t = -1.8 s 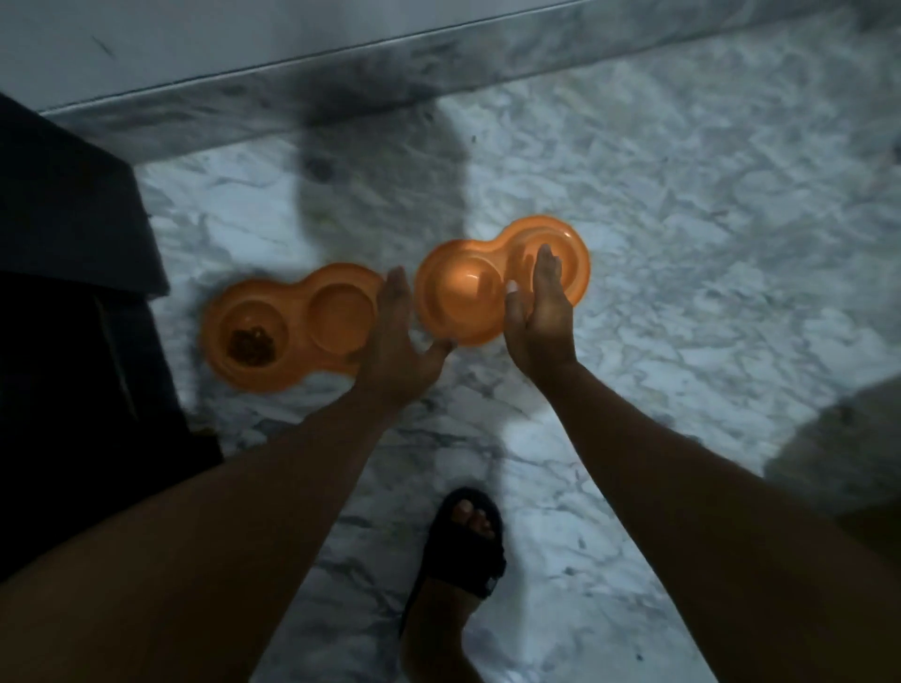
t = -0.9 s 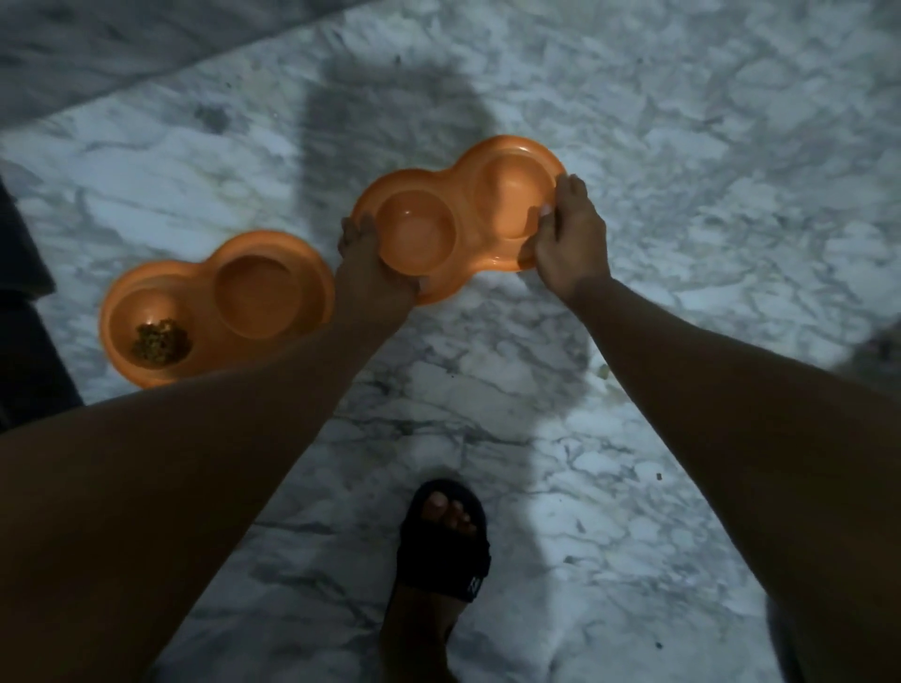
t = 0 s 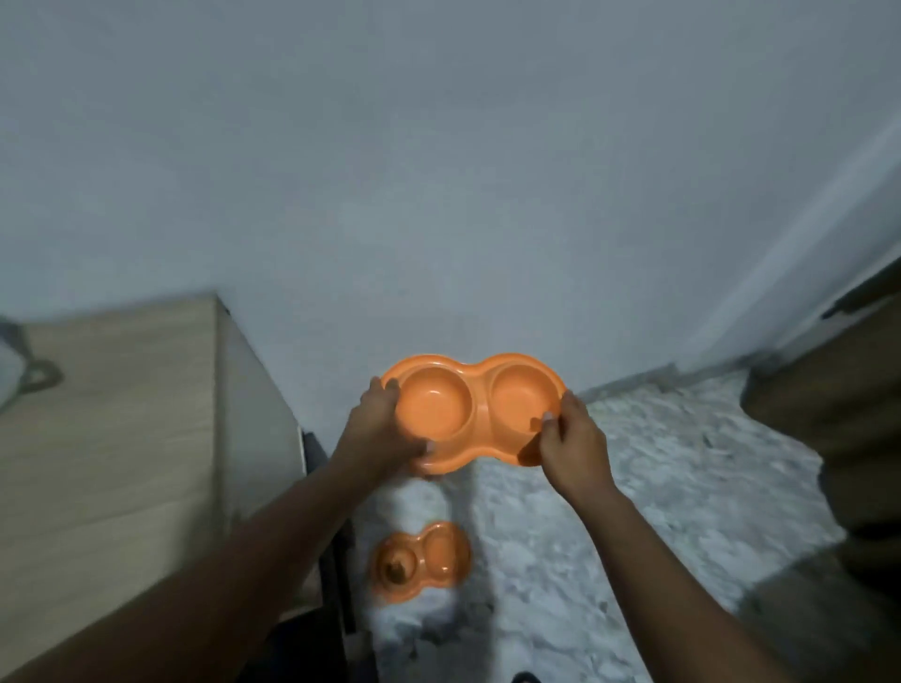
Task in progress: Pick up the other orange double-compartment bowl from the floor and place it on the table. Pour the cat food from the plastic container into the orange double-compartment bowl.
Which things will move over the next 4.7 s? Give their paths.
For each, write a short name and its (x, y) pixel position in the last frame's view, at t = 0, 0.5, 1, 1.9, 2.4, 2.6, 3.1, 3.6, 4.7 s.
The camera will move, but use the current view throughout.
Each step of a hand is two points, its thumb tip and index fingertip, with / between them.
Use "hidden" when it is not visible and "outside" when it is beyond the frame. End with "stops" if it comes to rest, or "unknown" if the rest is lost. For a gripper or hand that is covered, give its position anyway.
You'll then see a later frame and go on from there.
orange double-compartment pet bowl: (476, 410) (155, 341) outside outside outside outside outside outside outside
left hand: (436, 448)/(404, 398) outside outside unknown
right hand: (551, 409)/(559, 391) (279, 344)/(356, 291) outside outside outside outside unknown

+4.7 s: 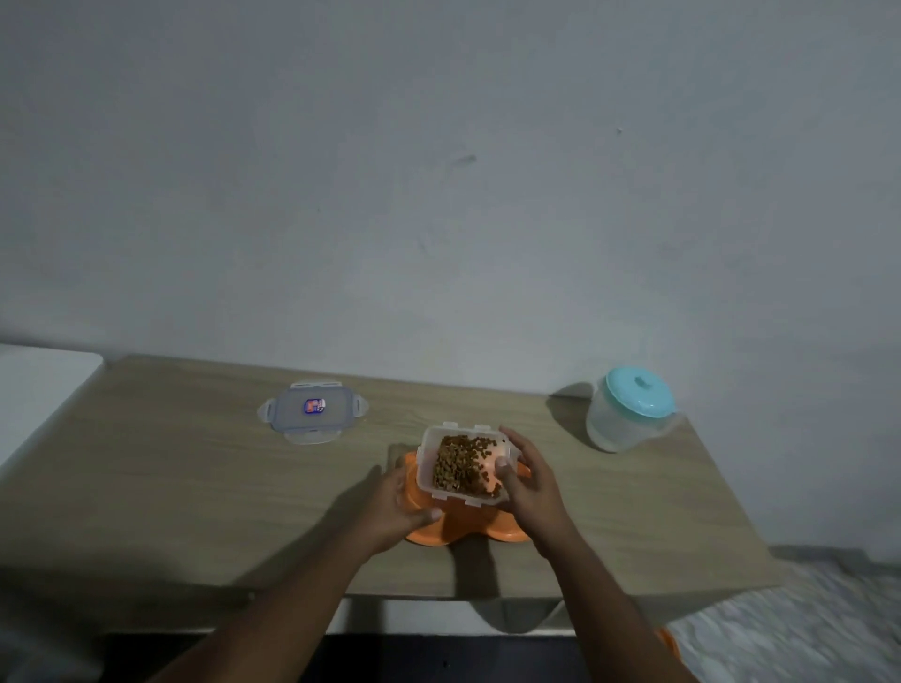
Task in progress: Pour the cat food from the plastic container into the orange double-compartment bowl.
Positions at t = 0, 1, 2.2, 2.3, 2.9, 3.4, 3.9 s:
orange double-compartment pet bowl: (462, 517) (462, 511) (461, 509) (461, 509) (463, 512) (467, 491) (467, 491)
clear plastic cat food container: (463, 463) (448, 468) (448, 469) (448, 470) (462, 462) (469, 453) (376, 434)
left hand: (443, 513)/(423, 460) (442, 534)/(417, 483) (442, 534)/(415, 478) (443, 534)/(416, 480) (442, 538)/(418, 476) (446, 505)/(410, 430) (347, 476)/(332, 407)
right hand: (497, 455)/(500, 428) (466, 491)/(460, 458) (464, 496)/(456, 463) (464, 498)/(457, 464) (502, 458)/(508, 430) (516, 449)/(505, 432) (407, 430)/(414, 406)

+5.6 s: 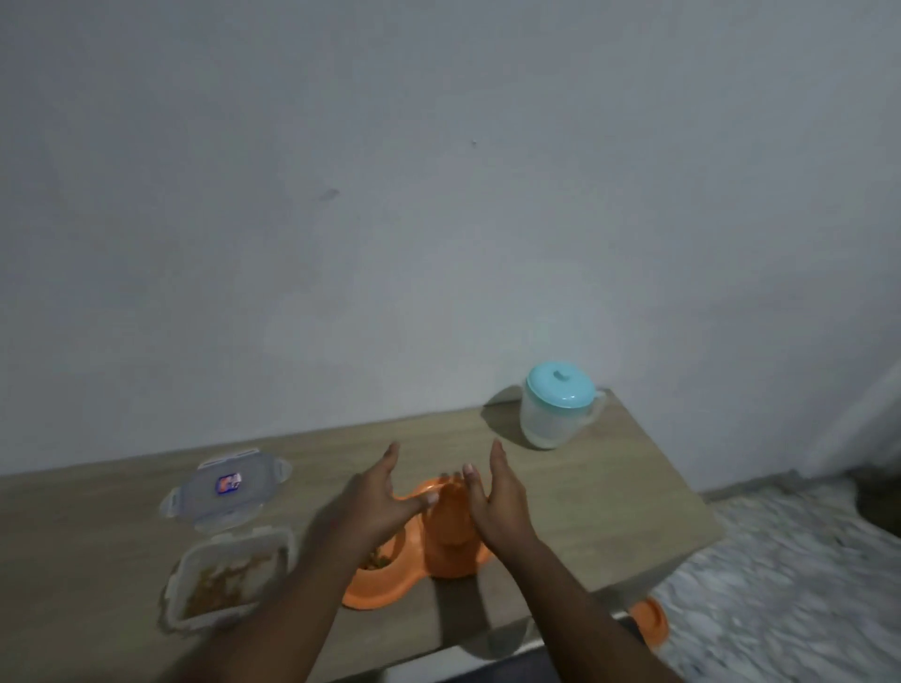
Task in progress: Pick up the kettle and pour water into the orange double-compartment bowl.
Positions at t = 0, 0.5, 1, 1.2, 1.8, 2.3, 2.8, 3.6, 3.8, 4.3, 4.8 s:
clear water pitcher with blue lid: (556, 406) (560, 401) (558, 399) (550, 400) (490, 441) (485, 472) (497, 473) (496, 464) (496, 465) (500, 469) (500, 478)
left hand: (445, 497)/(395, 442) (558, 436)/(514, 397) (570, 422)/(537, 392) (560, 427)/(531, 395) (492, 492)/(441, 453) (461, 578)/(418, 512) (460, 594)/(424, 517) (451, 585)/(424, 517) stops
right hand: (468, 466)/(497, 439) (600, 417)/(617, 391) (604, 412)/(592, 381) (603, 418)/(587, 380) (557, 438)/(527, 403) (543, 440)/(508, 423) (527, 433)/(493, 425) (519, 418)/(478, 415) (519, 418)/(477, 416) (525, 427)/(487, 421) (554, 449)/(522, 436)

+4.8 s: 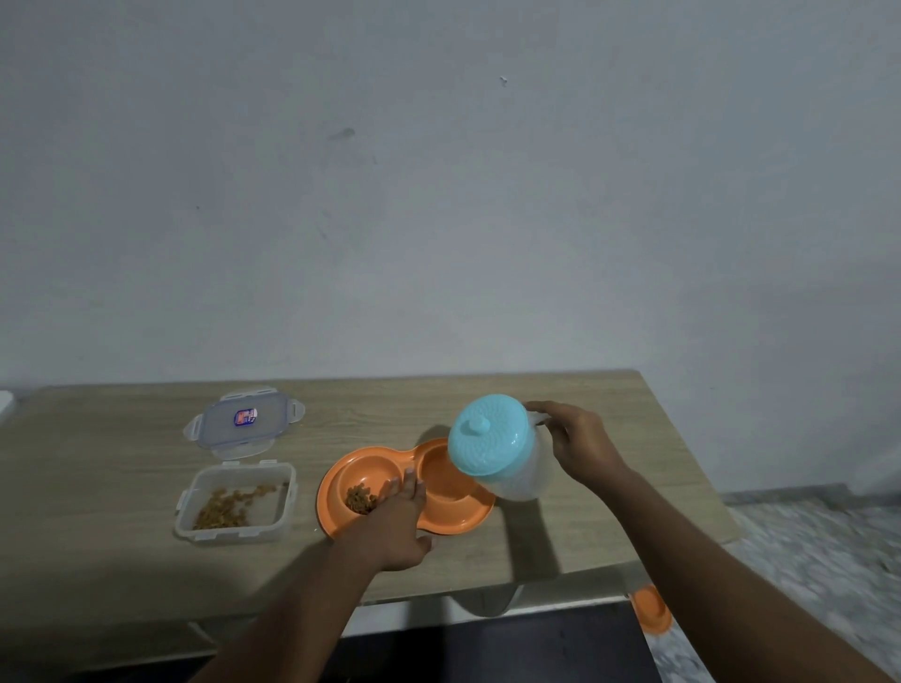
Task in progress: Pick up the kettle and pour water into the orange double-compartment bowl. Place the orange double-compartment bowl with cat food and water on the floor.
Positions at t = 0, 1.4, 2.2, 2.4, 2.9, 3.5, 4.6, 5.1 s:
orange double-compartment pet bowl: (405, 487) (405, 487) (405, 487) (405, 487) (405, 487) (409, 491) (439, 478) (572, 458)
clear water pitcher with blue lid: (498, 446) (582, 366) stops
left hand: (434, 537)/(420, 472) (588, 379)/(555, 331) (590, 380)/(552, 331) (580, 388)/(546, 328) (494, 415)/(445, 358) (397, 493)/(345, 449) (423, 518)/(407, 472) (559, 490)/(521, 441)
right hand: (558, 424)/(525, 407) (608, 370)/(627, 343) (605, 373)/(628, 345) (610, 372)/(635, 343) (529, 396)/(552, 360) (447, 476)/(469, 443) (500, 467)/(508, 444) (649, 457)/(654, 439)

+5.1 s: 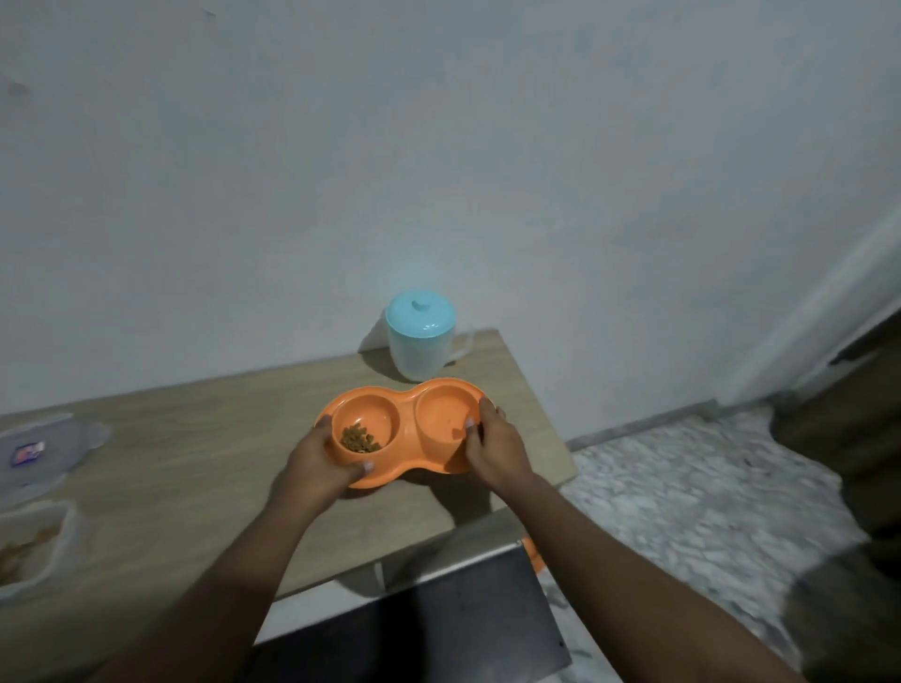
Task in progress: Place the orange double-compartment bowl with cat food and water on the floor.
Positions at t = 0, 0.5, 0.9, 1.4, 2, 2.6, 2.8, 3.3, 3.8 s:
orange double-compartment pet bowl: (407, 431) (567, 407) (649, 407) (679, 426) (641, 497) (625, 520) (626, 520) (645, 527) (645, 527)
left hand: (377, 469)/(348, 423) (558, 439)/(532, 402) (650, 429)/(613, 399) (687, 446)/(648, 417) (635, 519)/(609, 499) (615, 545)/(591, 522) (616, 546)/(590, 522) (622, 542)/(597, 514) (632, 442)/(604, 411)
right hand: (468, 418)/(480, 398) (636, 395)/(633, 382) (708, 401)/(706, 385) (728, 428)/(726, 411) (672, 501)/(665, 487) (651, 523)/(650, 509) (650, 523)/(649, 510) (650, 533)/(649, 517) (658, 430)/(662, 410)

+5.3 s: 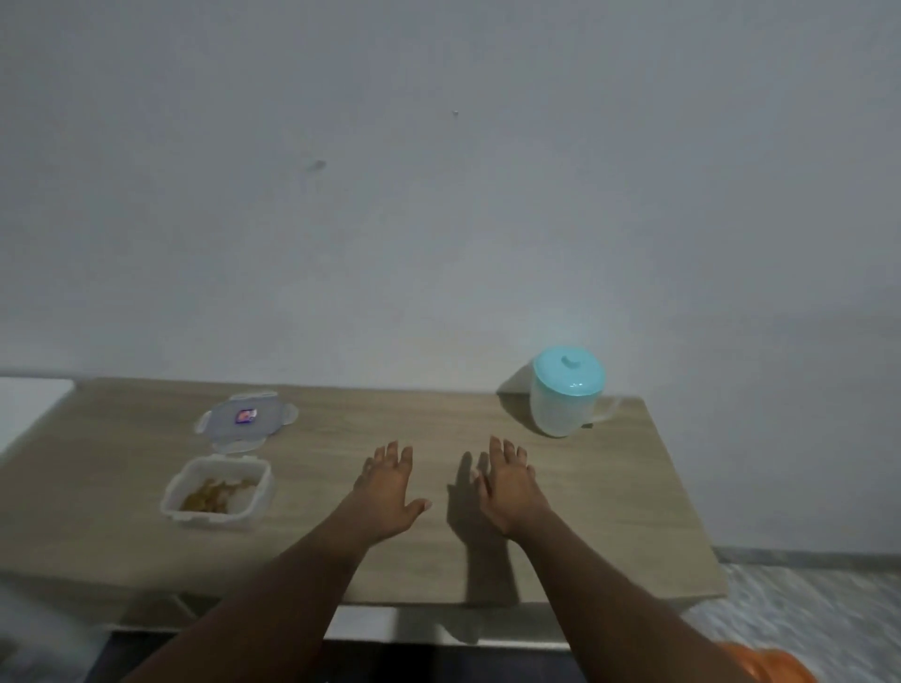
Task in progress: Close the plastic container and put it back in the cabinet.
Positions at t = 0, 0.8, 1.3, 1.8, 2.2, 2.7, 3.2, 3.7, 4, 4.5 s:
clear plastic cat food container: (218, 491) (218, 491) (218, 491) (218, 491) (218, 491) (218, 491) (218, 491) (207, 505) (214, 501) (198, 500)
clip-on container lid with sticker: (246, 420) (246, 420) (248, 418) (260, 426) (263, 426) (245, 427) (247, 481) (239, 488) (244, 486) (232, 485)
left hand: (430, 493)/(405, 440) (227, 448)/(212, 414) (198, 417)/(199, 419) (196, 418)/(191, 421) unknown
right hand: (479, 469)/(497, 438) (261, 439)/(289, 413) (243, 415)/(260, 407) (276, 411)/(294, 419) (286, 413)/(283, 411) (262, 420)/(267, 415) (263, 482)/(266, 485) (230, 486)/(244, 473) (230, 483)/(236, 472) (179, 528)/(220, 430)

